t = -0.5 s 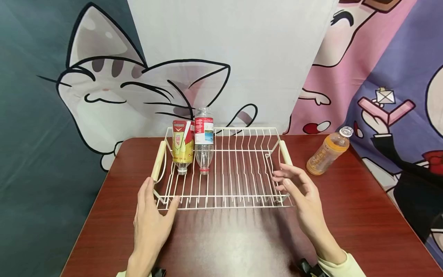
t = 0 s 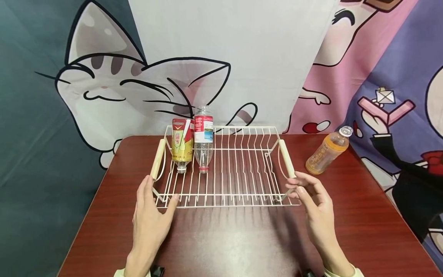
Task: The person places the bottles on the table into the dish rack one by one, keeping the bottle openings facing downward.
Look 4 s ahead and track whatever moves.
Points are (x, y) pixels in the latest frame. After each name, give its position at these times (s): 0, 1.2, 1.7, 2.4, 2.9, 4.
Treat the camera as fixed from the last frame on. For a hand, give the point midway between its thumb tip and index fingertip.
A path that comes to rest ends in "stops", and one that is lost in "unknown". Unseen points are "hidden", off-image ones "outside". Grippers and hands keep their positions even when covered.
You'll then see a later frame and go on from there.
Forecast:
orange-labeled plastic bottle: (328, 152) (328, 152) (328, 152) (328, 152) (325, 149) (329, 163)
right hand: (296, 181) (331, 176) (333, 168) (325, 153) (323, 152) (324, 170)

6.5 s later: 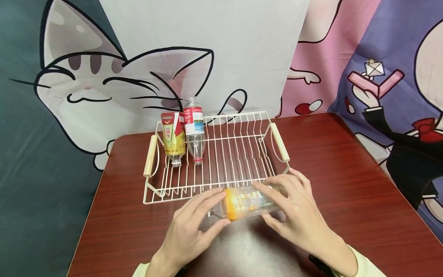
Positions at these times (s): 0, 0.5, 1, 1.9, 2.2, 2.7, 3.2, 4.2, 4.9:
orange-labeled plastic bottle: (249, 202) (247, 202) (241, 187) (244, 161) (243, 140) (230, 116) (218, 114) (214, 127) (217, 128)
left hand: (226, 208) (219, 210) (201, 204) (204, 208) (177, 191) (163, 188) stops
right hand: (259, 200) (259, 199) (272, 176) (260, 141) (256, 117) (235, 93) (220, 92) (214, 106) (217, 108)

